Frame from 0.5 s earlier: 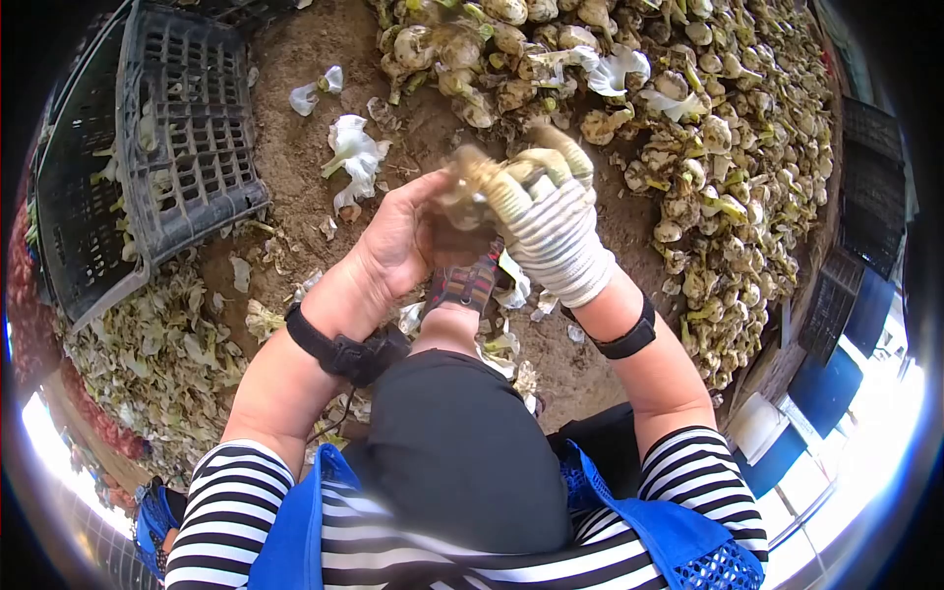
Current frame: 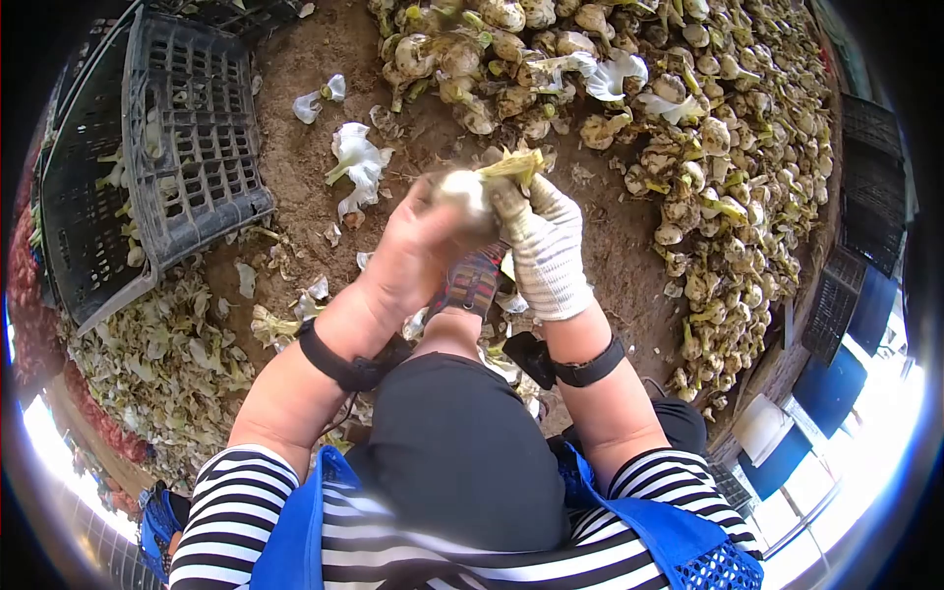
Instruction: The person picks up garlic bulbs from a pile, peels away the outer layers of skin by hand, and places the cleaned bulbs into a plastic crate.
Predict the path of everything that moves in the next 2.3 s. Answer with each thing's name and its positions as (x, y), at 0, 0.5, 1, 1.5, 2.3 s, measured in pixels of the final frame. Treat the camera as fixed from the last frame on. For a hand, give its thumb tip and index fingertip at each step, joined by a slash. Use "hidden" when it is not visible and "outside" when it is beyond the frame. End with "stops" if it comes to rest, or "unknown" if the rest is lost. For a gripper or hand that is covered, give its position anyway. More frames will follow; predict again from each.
garlic bulb with stalk: (463, 193) (441, 187) (412, 206) (440, 214) (445, 221)
yellow-green garlic husk: (515, 165) (505, 182) (539, 165) hidden hidden
left hand: (459, 192)/(472, 170) (467, 209)/(429, 145) (397, 214)/(419, 152) (426, 214)/(448, 173) (448, 231)/(472, 170)
right hand: (496, 184)/(489, 167) (485, 205)/(472, 190) (558, 158)/(574, 124) (477, 216)/(464, 206) (455, 235)/(455, 234)

